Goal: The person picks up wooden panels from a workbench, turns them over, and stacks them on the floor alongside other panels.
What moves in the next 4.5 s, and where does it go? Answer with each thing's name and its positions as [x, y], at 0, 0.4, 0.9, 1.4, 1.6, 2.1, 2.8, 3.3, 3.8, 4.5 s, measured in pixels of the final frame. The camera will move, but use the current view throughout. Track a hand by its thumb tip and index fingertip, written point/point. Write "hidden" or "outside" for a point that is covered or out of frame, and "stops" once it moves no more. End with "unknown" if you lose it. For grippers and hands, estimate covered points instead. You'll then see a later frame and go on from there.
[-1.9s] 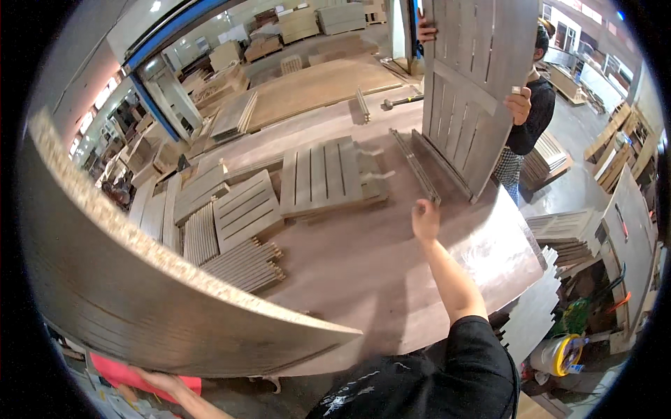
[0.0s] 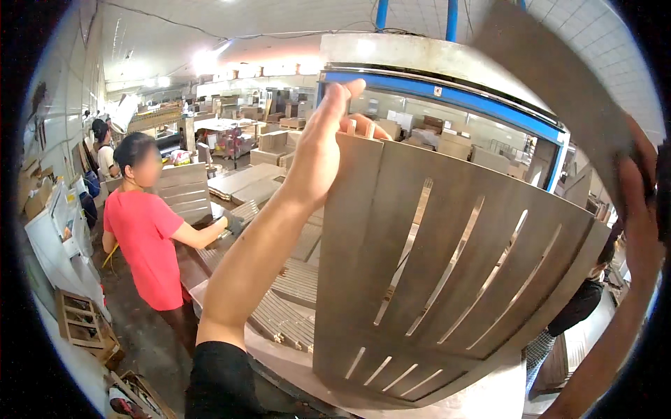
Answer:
slotted wooden door panel: [440, 293] [421, 290] [408, 277] [404, 259] [403, 252] [410, 249] [488, 293] [512, 302] [528, 300] [538, 289]
wooden rail with dowels: [566, 94] [445, 114] [447, 110] [459, 104] [454, 113] [458, 114] [523, 145] [538, 145] [541, 150] [536, 160]
left hand: [333, 93]/[358, 94] [311, 74]/[368, 83] [332, 82]/[359, 78] [348, 76]/[367, 70] [355, 77]/[374, 72] [355, 82]/[370, 76] [501, 108]/[459, 105] [578, 138]/[528, 126] [582, 147]/[530, 138] [572, 150]/[519, 140]
right hand: [615, 145]/[617, 109] [494, 127]/[493, 99] [496, 128]/[489, 102] [507, 116]/[505, 88] [496, 132]/[493, 105] [501, 118]/[500, 99] [601, 219]/[628, 197] [593, 233]/[595, 203] [648, 192]/[629, 155] [644, 205]/[634, 187]

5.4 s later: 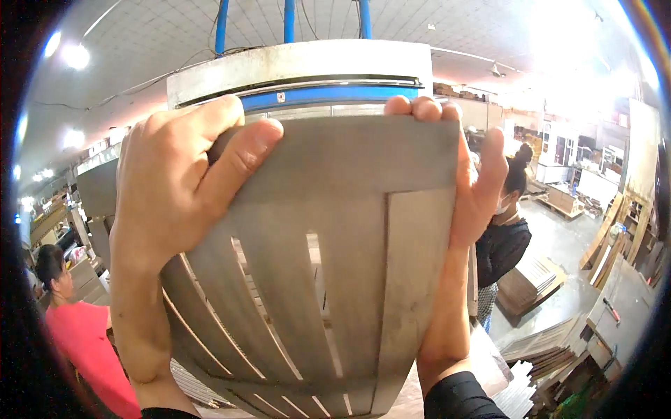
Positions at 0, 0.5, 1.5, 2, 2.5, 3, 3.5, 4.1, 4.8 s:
slotted wooden door panel: [304, 314] [248, 381] [209, 326] [241, 356] [212, 363] [202, 375] [209, 383] [271, 358] outside
wooden rail with dowels: [309, 159] [216, 194] [189, 172] [208, 181] [187, 184] [151, 196] [96, 244] [249, 166] [593, 246]
left hand: [270, 128]/[210, 152] [87, 170]/[90, 187] [63, 189]/[60, 181] [107, 254]/[122, 229] [174, 299]/[194, 294] [172, 324]/[201, 311] [177, 339]/[205, 330] [203, 320]/[229, 325] [316, 406]/[341, 399]
right hand: [497, 136]/[461, 117] [537, 144]/[492, 112] [533, 142]/[497, 111] [517, 133]/[498, 106] unknown

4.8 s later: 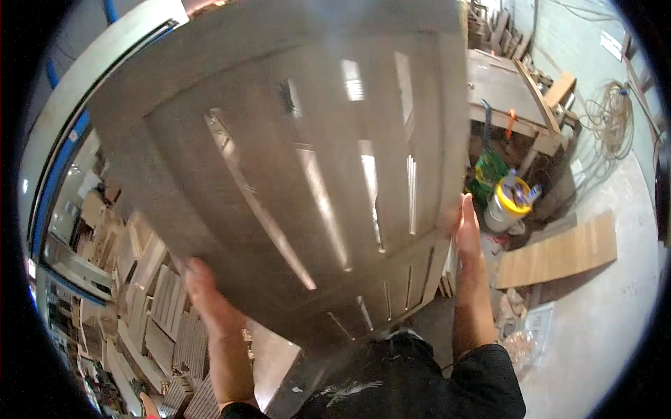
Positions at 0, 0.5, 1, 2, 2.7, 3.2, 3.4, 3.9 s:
slotted wooden door panel: [335, 220] [505, 293] [501, 294] [494, 258] [477, 245] [492, 240] [505, 248] [507, 244]
wooden rail with dowels: [283, 19] [519, 289] [547, 297] [506, 234] [477, 223] hidden hidden hidden
bundle of slotted door panels: hidden [443, 249] [443, 249] [443, 249] [444, 240] [475, 251] [486, 256] [488, 252]
left hand: [191, 258]/[209, 246] [452, 298]/[457, 285] [478, 320]/[494, 304] [433, 270]/[420, 263] [453, 261]/[435, 269] [467, 278]/[472, 282] [480, 298]/[481, 304] [487, 274]/[490, 279]
right hand: [474, 198]/[457, 193] [536, 280]/[532, 269] [564, 288]/[551, 283] [497, 259]/[498, 255] [478, 243]/[478, 239] [470, 192]/[472, 200] [480, 201]/[485, 212] [488, 213]/[491, 223]

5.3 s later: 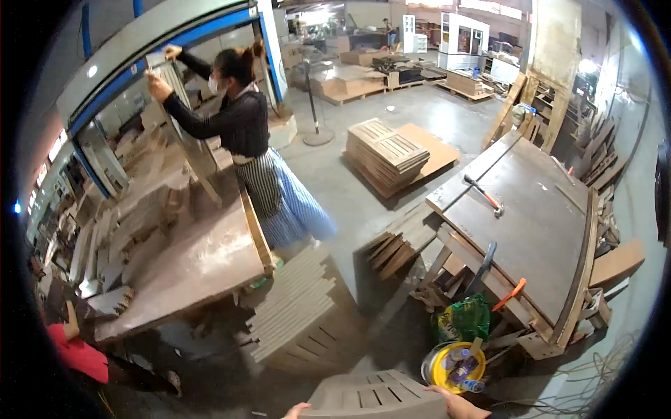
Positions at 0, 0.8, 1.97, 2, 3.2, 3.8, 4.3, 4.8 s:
bundle of slotted door panels: [369, 398] [384, 388] [414, 313] [414, 310] [341, 204] [343, 178] [335, 170] [347, 175]
left hand: [310, 396]/[315, 401] [355, 351]/[357, 357] [384, 273]/[381, 283] [384, 268]/[381, 279] [320, 170]/[317, 180] [329, 157]/[326, 164] [317, 152]/[314, 161] [321, 153]/[320, 161]
right hand: [440, 379]/[429, 384] [445, 399]/[431, 401] [471, 337]/[458, 339] [470, 334]/[456, 337] [382, 252]/[367, 252] [371, 219]/[356, 220] [367, 200]/[355, 199] [380, 197]/[371, 202]

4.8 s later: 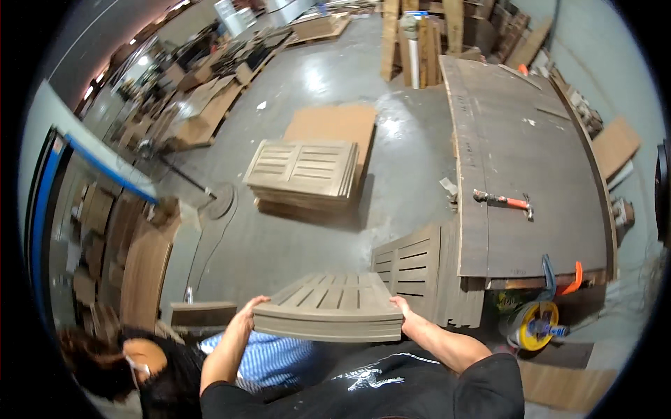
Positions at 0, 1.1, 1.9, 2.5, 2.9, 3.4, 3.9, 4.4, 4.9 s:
bundle of slotted door panels: [328, 306] [325, 251] [340, 266] [337, 262] [330, 260] [333, 258] [307, 254] [320, 257] [337, 262]
small bunch of slotted door panels: [411, 270] [411, 270] [411, 270] [411, 270] [415, 273] [411, 274] [355, 267] [343, 268] hidden
left hand: [267, 296]/[273, 301] [307, 201]/[308, 209] [350, 211]/[346, 219] [341, 218]/[335, 224] [327, 217]/[321, 223] [336, 220]/[327, 225] [337, 201]/[334, 216] [345, 213]/[333, 225] [341, 222]/[346, 225]
right hand: [390, 296]/[379, 302] [337, 298]/[332, 292] [332, 311]/[328, 303] [323, 307]/[322, 308] [430, 283]/[451, 287] [409, 277]/[434, 286] [366, 319]/[370, 325] [318, 311]/[313, 309] [318, 314]/[315, 311]

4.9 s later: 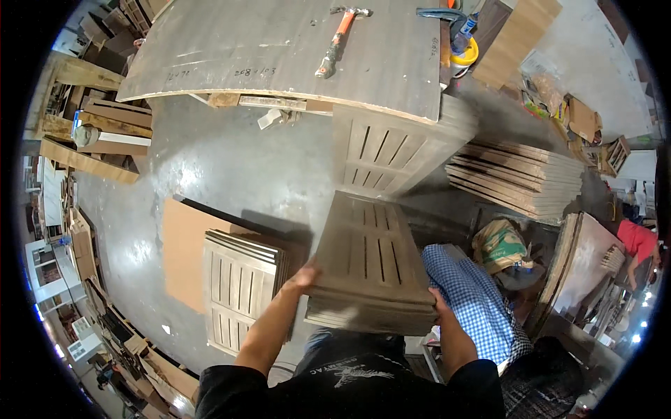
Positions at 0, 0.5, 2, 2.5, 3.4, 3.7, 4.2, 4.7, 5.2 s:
bundle of slotted door panels: [370, 272] [374, 275] [380, 230] [381, 232] [357, 255] [357, 255] hidden hidden hidden
single slotted wooden door panel: hidden hidden hidden [374, 180] [366, 173] outside [444, 2] [355, 74] [327, 117]
left hand: [316, 266]/[317, 258] [318, 277]/[315, 267] [303, 209]/[320, 215] [297, 208]/[307, 214] [313, 213]/[295, 194] [308, 166]/[303, 142] outside [224, 153]/[245, 151] [257, 283]/[274, 269]
right hand: [429, 288]/[422, 289] [433, 292]/[427, 291] [446, 234]/[432, 239] [422, 192]/[427, 191] [407, 189]/[419, 176] unknown

